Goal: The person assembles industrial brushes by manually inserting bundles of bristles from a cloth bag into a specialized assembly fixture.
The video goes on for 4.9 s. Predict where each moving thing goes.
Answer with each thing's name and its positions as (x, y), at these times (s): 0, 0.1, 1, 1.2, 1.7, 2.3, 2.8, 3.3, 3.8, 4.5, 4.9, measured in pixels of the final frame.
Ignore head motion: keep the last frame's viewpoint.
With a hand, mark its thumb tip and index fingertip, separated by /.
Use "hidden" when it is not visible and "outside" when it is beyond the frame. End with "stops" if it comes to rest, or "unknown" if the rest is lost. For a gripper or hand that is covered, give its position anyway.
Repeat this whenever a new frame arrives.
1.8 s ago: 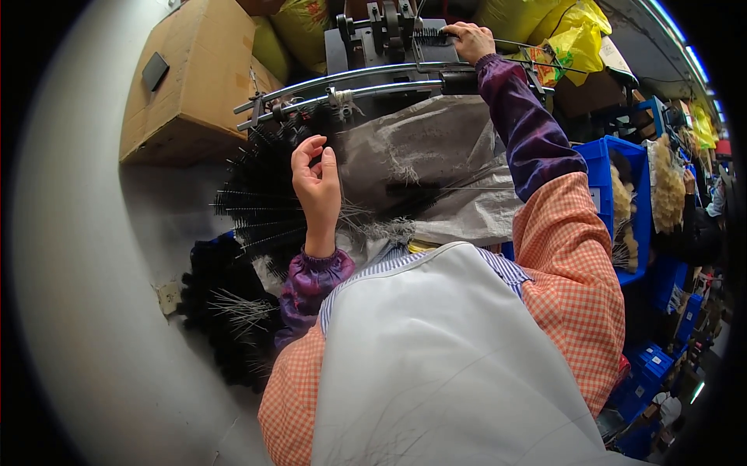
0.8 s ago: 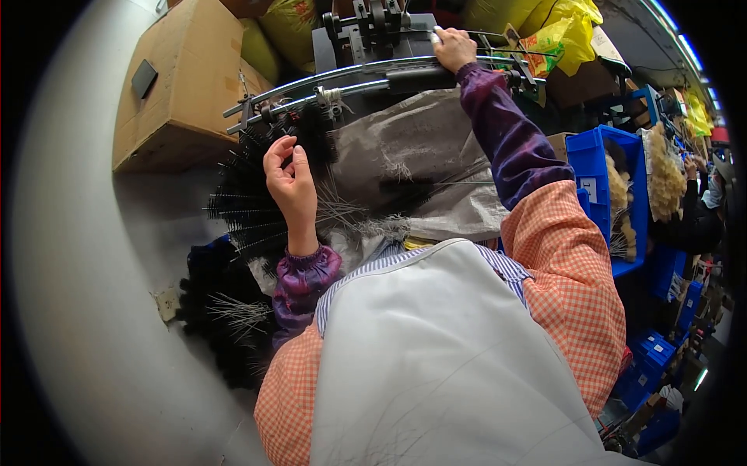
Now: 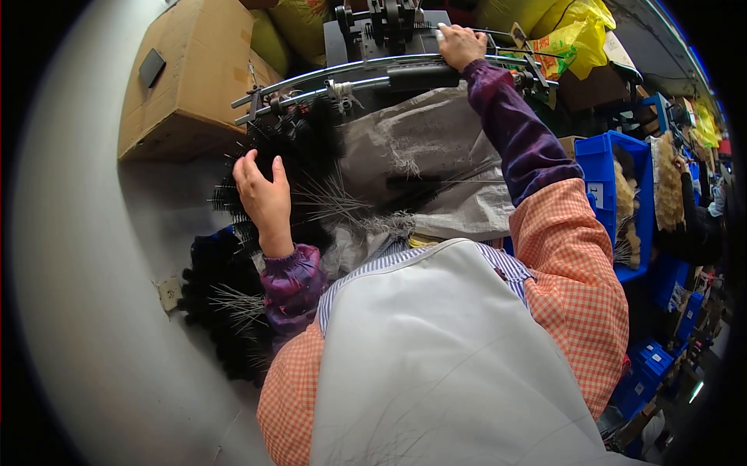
black bristle wire brush: (418, 28) (431, 27) (453, 119) (419, 192) hidden hidden hidden hidden hidden hidden hidden
black bristle wire brush: hidden hidden (288, 147) (301, 161) (451, 36) (447, 35) (443, 33) (445, 30) (451, 31) (407, 27) (387, 29)
sliding carriage with black handle: (423, 77) (444, 77) (471, 76) (471, 76) (471, 76) (471, 76) (471, 76) (471, 76) (474, 77) (403, 79) (384, 82)
left hand: (277, 157)/(253, 151) (279, 142)/(254, 135) (260, 128)/(255, 131) (250, 143)/(244, 141) (302, 129)/(306, 121) (304, 138)/(301, 134) (310, 139)/(307, 135) (316, 139)/(313, 135) (321, 138)/(317, 133) (278, 144)/(274, 141) (267, 168)/(241, 164)
right hand: (441, 37)/(441, 29) (458, 37)/(458, 28) (514, 101)/(508, 95) (463, 115)/(447, 102) (470, 43)/(460, 32) (461, 40)/(452, 28) (451, 38)/(443, 27) (456, 32)/(446, 21) (480, 39)/(486, 28) (420, 36)/(425, 31) (403, 37)/(408, 31)

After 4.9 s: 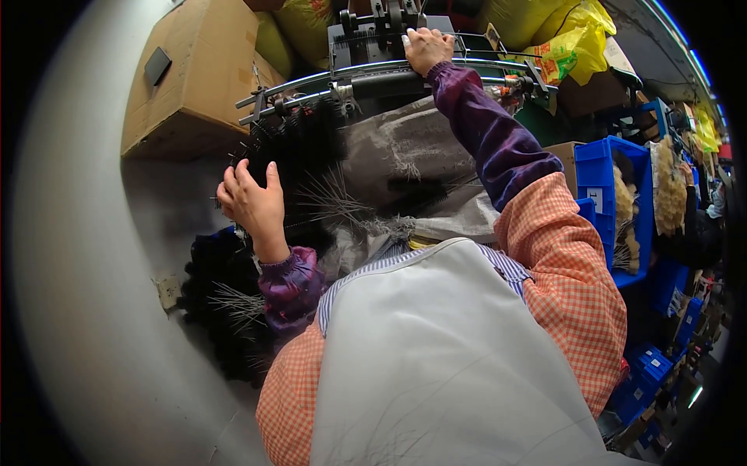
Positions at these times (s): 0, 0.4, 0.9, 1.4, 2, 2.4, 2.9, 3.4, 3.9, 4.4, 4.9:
black bristle wire brush: (390, 33) (418, 34) (451, 37) (471, 53) (415, 190) hidden hidden hidden hidden hidden hidden
black bristle wire brush: hidden hidden (260, 201) (265, 203) (396, 151) (447, 37) (446, 37) (445, 34) (451, 35) (443, 34) (397, 34)
sliding carriage with black handle: (386, 85) (425, 81) (475, 80) (473, 80) (473, 80) (473, 80) (473, 80) (473, 80) (475, 80) (459, 79) (393, 84)
left hand: (270, 167)/(244, 163) (240, 187)/(222, 188) (254, 202)/(232, 191) (231, 198)/(231, 197) (353, 150)/(341, 134) (313, 159)/(305, 150) (309, 163)/(301, 155) (314, 162)/(307, 155) (319, 158)/(312, 151) (321, 156)/(313, 148) (300, 159)/(291, 155)
right hand: (406, 41)/(411, 36) (442, 40)/(443, 32) (487, 42)/(486, 32) (518, 57)/(520, 53) (406, 165)/(381, 138) (458, 42)/(449, 32) (457, 44)/(447, 33) (454, 36)/(439, 26) (481, 45)/(488, 33) (468, 41)/(469, 33) (411, 39)/(416, 34)

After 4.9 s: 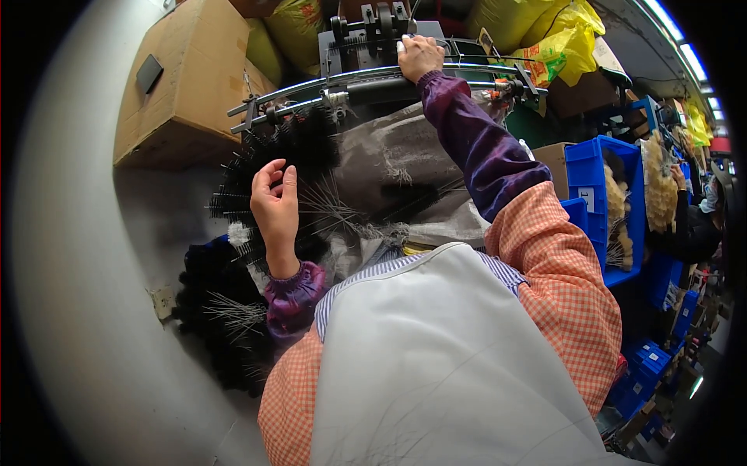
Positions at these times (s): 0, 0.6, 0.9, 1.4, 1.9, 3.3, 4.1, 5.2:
black bristle wire brush: (386, 41) (402, 39) (421, 38) (439, 40) (447, 40) hidden hidden hidden
black bristle wire brush: hidden hidden (254, 201) (250, 202) (216, 215) (432, 43) (436, 39) (427, 38)
sliding carriage with black handle: (383, 91) (405, 89) (434, 87) (463, 85) (467, 83) (460, 84) (460, 84) (434, 86)
left hand: (292, 167)/(284, 163) (249, 181)/(223, 179) (234, 188)/(213, 185) (215, 197)/(210, 187) (173, 223)/(169, 211) (269, 171)/(263, 164) (275, 172)/(270, 165) (266, 168)/(260, 162)
right hand: (400, 46)/(405, 40) (424, 47)/(425, 38) (447, 45)/(447, 36) (473, 46)/(474, 37) (486, 39)/(488, 34) (443, 47)/(434, 38) (453, 44)/(445, 31) (445, 46)/(449, 39)

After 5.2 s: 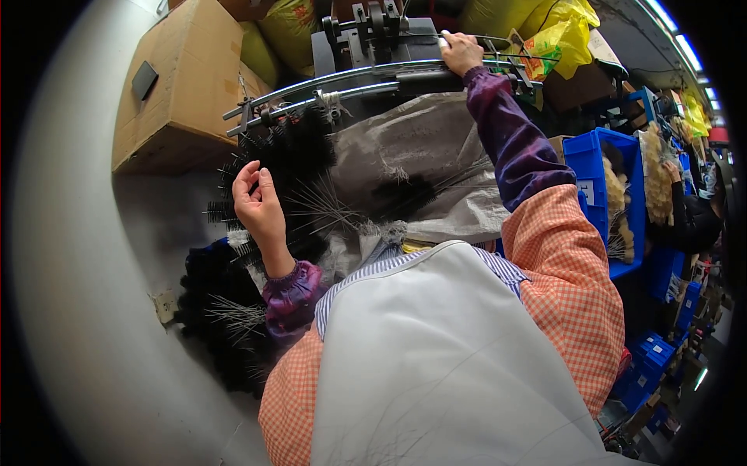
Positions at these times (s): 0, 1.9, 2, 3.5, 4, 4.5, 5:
black bristle wire brush: (421, 35) (442, 36) (439, 37) (392, 200) hidden hidden hidden
black bristle wire brush: hidden (230, 190) (224, 200) (253, 196) hidden hidden hidden
sliding carriage with black handle: (430, 83) (465, 81) (457, 82) stops
left hand: (263, 169)/(257, 163) (192, 181)/(188, 172) (181, 194)/(176, 183) (224, 195)/(212, 187) (215, 104)/(212, 102) (261, 103)/(253, 97) (256, 104)/(250, 95)
right hand: (440, 42)/(443, 35) (481, 37)/(479, 28) (487, 37)/(483, 29) (498, 127)/(497, 128) (490, 142)/(487, 142) (488, 144)/(485, 143) (483, 141)/(480, 140)

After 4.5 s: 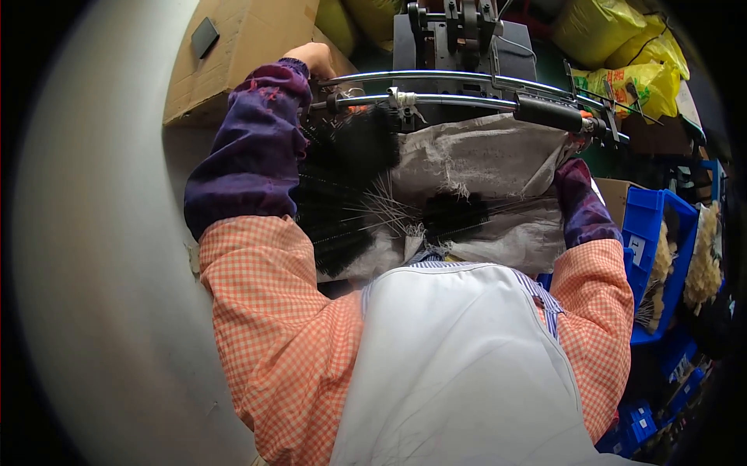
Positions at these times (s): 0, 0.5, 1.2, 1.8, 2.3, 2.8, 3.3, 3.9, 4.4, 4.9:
sliding carriage with black handle: (549, 114) (549, 114) (549, 114) (549, 114) (549, 114) (549, 114) (549, 114) (481, 103) (446, 101) (522, 105)
grimy brown oil bottle with nozzle: hidden hidden hidden (272, 105) (350, 104) (505, 179) (542, 184) (577, 202) (589, 212) (596, 217)
left hand: (331, 80)/(322, 71) (325, 79)/(320, 68) (328, 68)/(319, 59) (262, 89)/(251, 90) (323, 72)/(309, 74) (500, 178)/(492, 170) (528, 160)/(518, 148) (480, 95)/(479, 97) (448, 101)/(450, 85) (523, 105)/(523, 101)
right hand: (557, 165)/(554, 164) (553, 162)/(550, 159) (553, 166)/(550, 162) (580, 177)/(587, 170) (520, 176)/(532, 154) (483, 201)/(514, 165) (525, 192)/(548, 174) (560, 203)/(580, 195) (577, 212)/(592, 208) (582, 217)/(600, 212)

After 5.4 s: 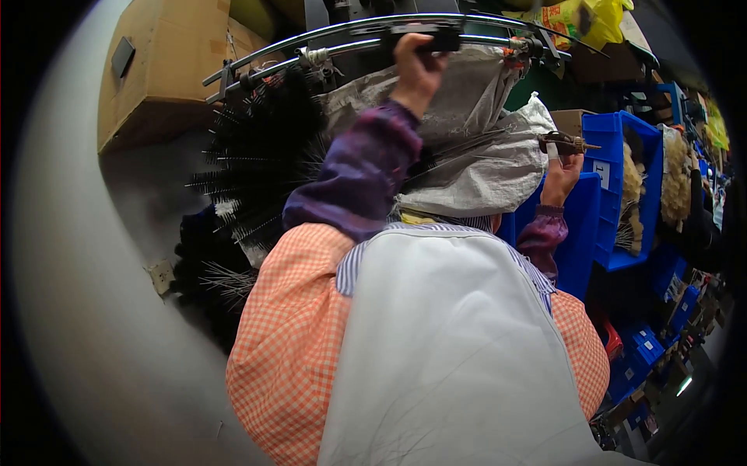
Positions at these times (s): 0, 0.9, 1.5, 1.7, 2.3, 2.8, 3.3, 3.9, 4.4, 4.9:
sliding carriage with black handle: (421, 38) (399, 43) (392, 45) (443, 39) (462, 40) (442, 39) (417, 40) (442, 39) (399, 40) (462, 38)
grimy brown oil bottle with nozzle: (564, 144) (570, 147) (570, 152) (567, 135) (564, 125) (562, 125) (557, 130) (558, 131) (566, 140) (552, 123)
left hand: (424, 37)/(421, 34) (407, 40)/(403, 28) (405, 43)/(397, 27) (450, 42)/(439, 28) (466, 44)/(454, 31) (449, 41)/(438, 26) (425, 40)/(418, 26) (447, 41)/(437, 28) (408, 38)/(403, 30) (467, 30)/(465, 32)
right hand: (550, 145)/(566, 139) (555, 147)/(576, 144) (556, 148)/(577, 144) (550, 139)/(572, 131) (546, 129)/(570, 120) (544, 128)/(567, 116) (541, 133)/(564, 122) (542, 134)/(562, 123) (551, 143)/(574, 132) (535, 131)/(558, 115)

